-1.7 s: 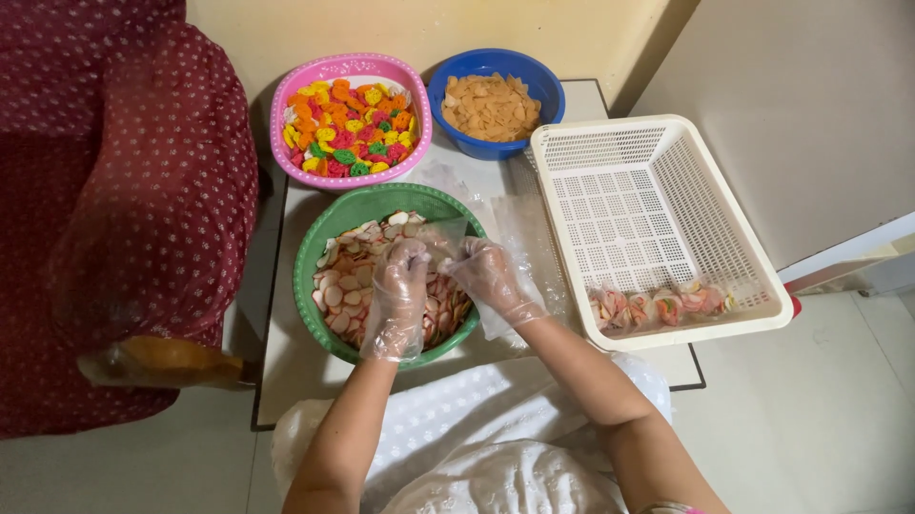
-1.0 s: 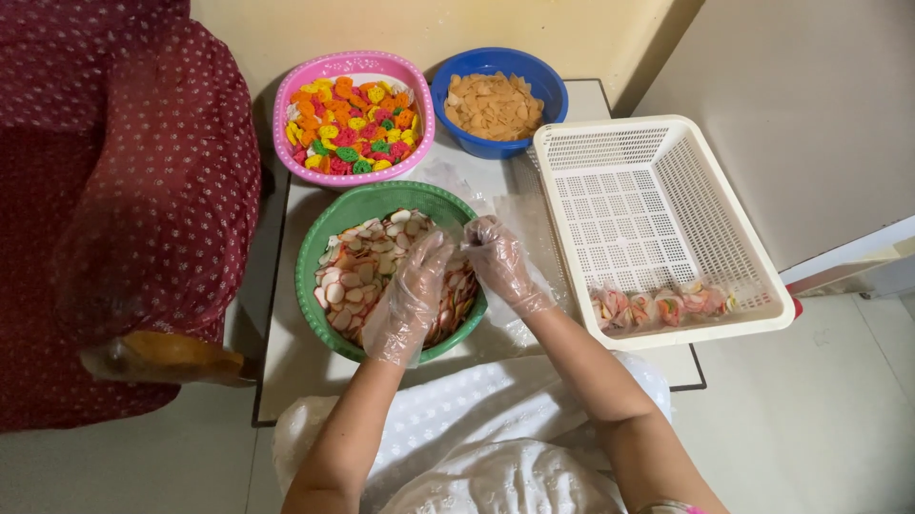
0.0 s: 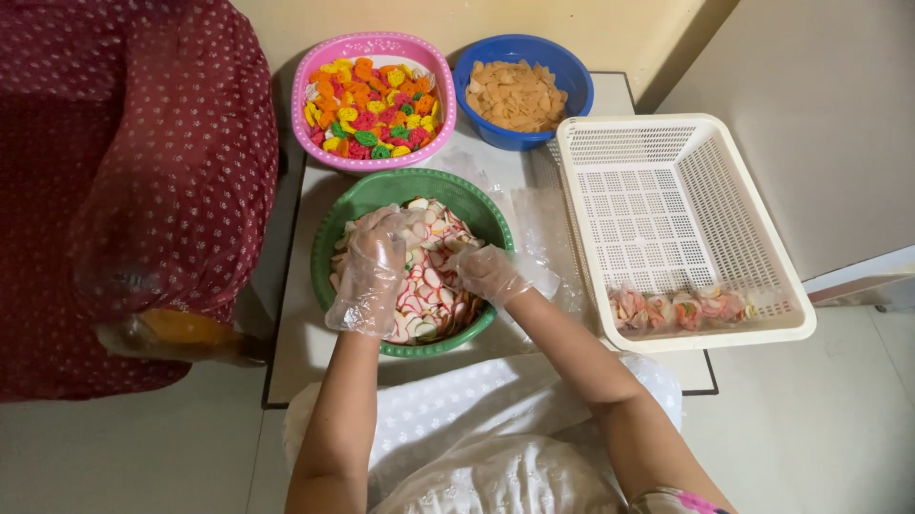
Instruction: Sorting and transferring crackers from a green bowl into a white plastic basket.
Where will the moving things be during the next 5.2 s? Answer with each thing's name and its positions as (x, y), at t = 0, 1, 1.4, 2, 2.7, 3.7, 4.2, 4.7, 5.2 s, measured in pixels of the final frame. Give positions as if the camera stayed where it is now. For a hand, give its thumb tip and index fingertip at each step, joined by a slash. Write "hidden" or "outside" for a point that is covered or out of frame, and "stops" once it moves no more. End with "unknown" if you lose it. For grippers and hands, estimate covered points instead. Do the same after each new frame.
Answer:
left hand: (397, 238)/(407, 219) (406, 235)/(411, 222) (394, 233)/(404, 219) (392, 233)/(401, 218) (409, 239)/(414, 224) (415, 244)/(414, 227) (408, 239)/(408, 224) stops
right hand: (453, 270)/(442, 256) (411, 231)/(400, 225) (442, 211)/(435, 204) (440, 283)/(445, 274) (446, 255)/(451, 246) (453, 262)/(455, 256) (452, 262)/(455, 254) (435, 277)/(436, 268) (424, 227)/(423, 212)

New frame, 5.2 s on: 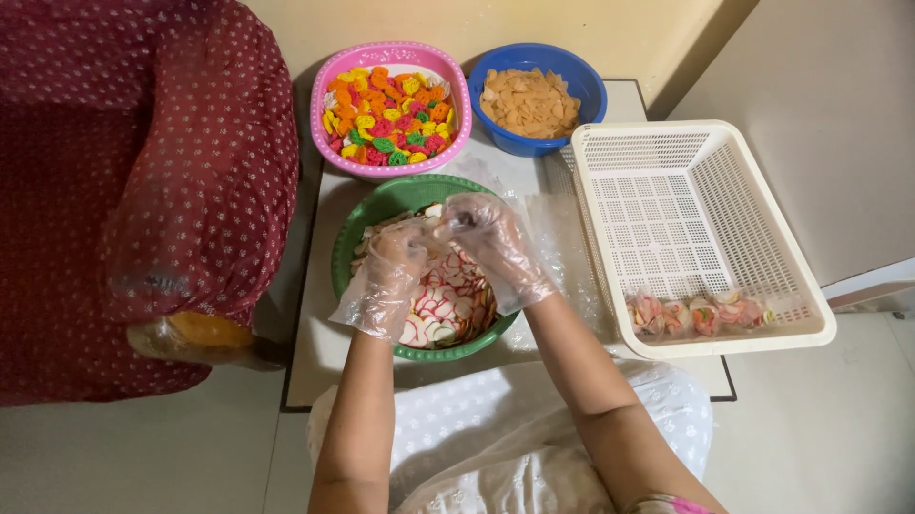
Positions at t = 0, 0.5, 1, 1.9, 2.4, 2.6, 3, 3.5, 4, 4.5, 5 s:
right hand: (444, 232)/(443, 217) (446, 214)/(446, 209) (466, 261)/(469, 253) (454, 257)/(458, 239) (420, 234)/(422, 219) (445, 223)/(447, 214) (471, 273)/(451, 269) (463, 270)/(477, 259) (435, 231)/(422, 216) (445, 234)/(444, 229) (452, 266)/(464, 267)

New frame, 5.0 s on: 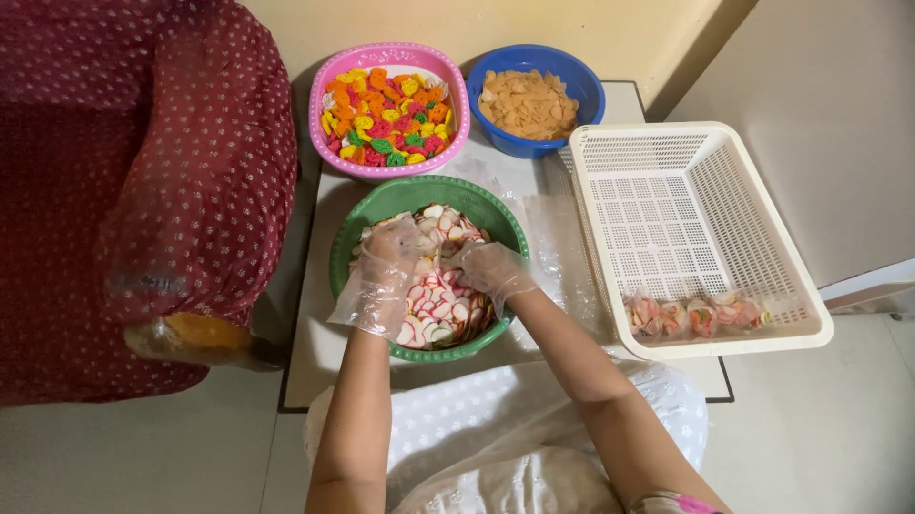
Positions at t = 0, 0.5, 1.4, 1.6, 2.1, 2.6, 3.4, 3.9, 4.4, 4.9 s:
right hand: (452, 266)/(465, 267) (469, 258)/(479, 257) (442, 239)/(438, 221) (431, 244)/(428, 221) (465, 271)/(459, 251) (446, 284)/(449, 276) (424, 235)/(423, 226) (460, 272)/(457, 257) (461, 264)/(472, 261) (458, 247)/(448, 243)

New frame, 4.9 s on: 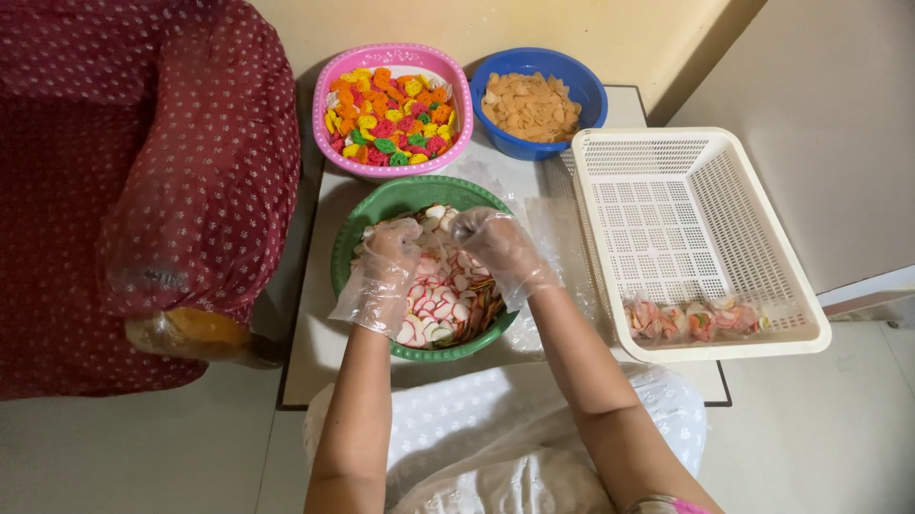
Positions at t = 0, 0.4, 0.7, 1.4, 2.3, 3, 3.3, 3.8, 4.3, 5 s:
small clear plastic bag: (425, 250) (424, 252) (426, 252) (440, 248) (417, 228) (361, 222) (362, 223) (396, 229) (440, 251) (453, 252)
left hand: (415, 249)/(422, 234) (407, 244)/(417, 233) (409, 237)/(419, 224) (426, 236)/(434, 237) (379, 223)/(397, 221) (342, 231)/(331, 218) (382, 247)/(329, 222) (381, 221)/(377, 219) (438, 277)/(415, 244) (422, 241)/(438, 254)
right hand: (458, 247)/(448, 243) (423, 247)/(420, 236) (437, 254)/(440, 239) (458, 232)/(456, 232) (469, 202)/(470, 187) (413, 272)/(406, 261) (434, 297)/(415, 276) (462, 290)/(478, 283) (503, 225)/(496, 214) (491, 216)/(494, 195)

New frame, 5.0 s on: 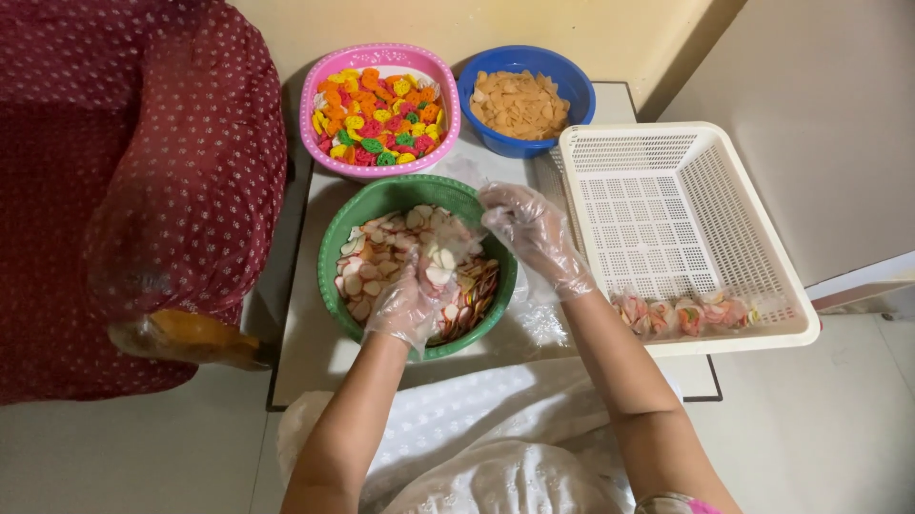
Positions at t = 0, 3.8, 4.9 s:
small clear plastic bag: (443, 253) (416, 247) (410, 244)
left hand: (411, 242)/(429, 255) (392, 247)/(403, 235) (372, 228)/(393, 237)
right hand: (479, 217)/(481, 196) (455, 272)/(468, 267) (463, 231)/(472, 226)

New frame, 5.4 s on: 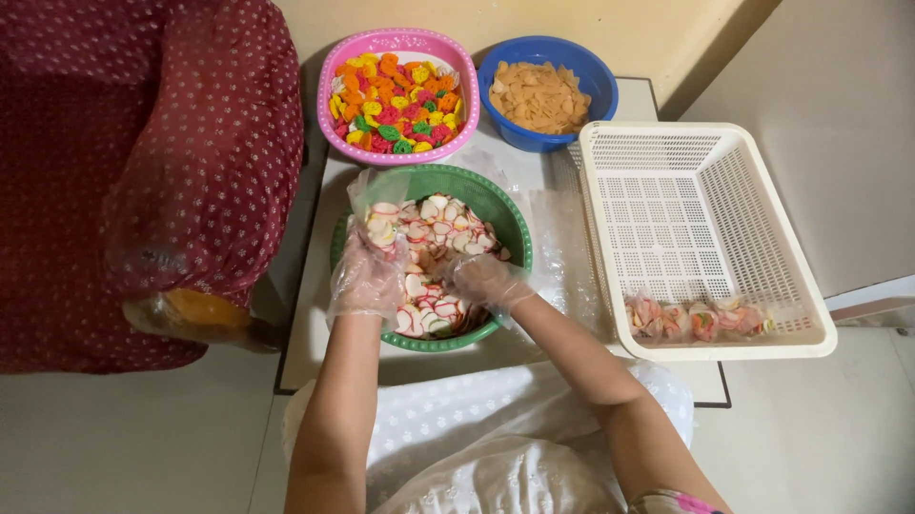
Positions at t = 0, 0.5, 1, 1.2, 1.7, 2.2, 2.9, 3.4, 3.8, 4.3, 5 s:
small clear plastic bag: (382, 217) (408, 229) (443, 240) (449, 249) (416, 233) (391, 220) (414, 231) (445, 245) (452, 242) (465, 245) (581, 264)
red-rimmed white cracker: hidden hidden (491, 201) (461, 228) hidden hidden hidden hidden hidden hidden hidden
white cracker with colored rim: hidden hidden hidden hidden hidden hidden (459, 251) (461, 218) hidden hidden hidden
left hand: (352, 211)/(371, 213) (394, 198)/(391, 226) (411, 227)/(419, 250) (421, 227)/(432, 243) (392, 217)/(414, 224) (382, 215)/(381, 215) (401, 231)/(393, 233) (429, 246)/(430, 242) (427, 236)/(446, 223) (424, 226)/(467, 239) (588, 243)/(578, 212)
right hand: (443, 286)/(445, 279) (457, 270)/(447, 253) (489, 204)/(492, 199) (477, 220)/(470, 215) (478, 236)/(476, 229) (448, 280)/(426, 265) (466, 244)/(462, 238) (480, 219)/(478, 213) (493, 227)/(483, 215) (479, 231)/(482, 221) (606, 238)/(599, 240)

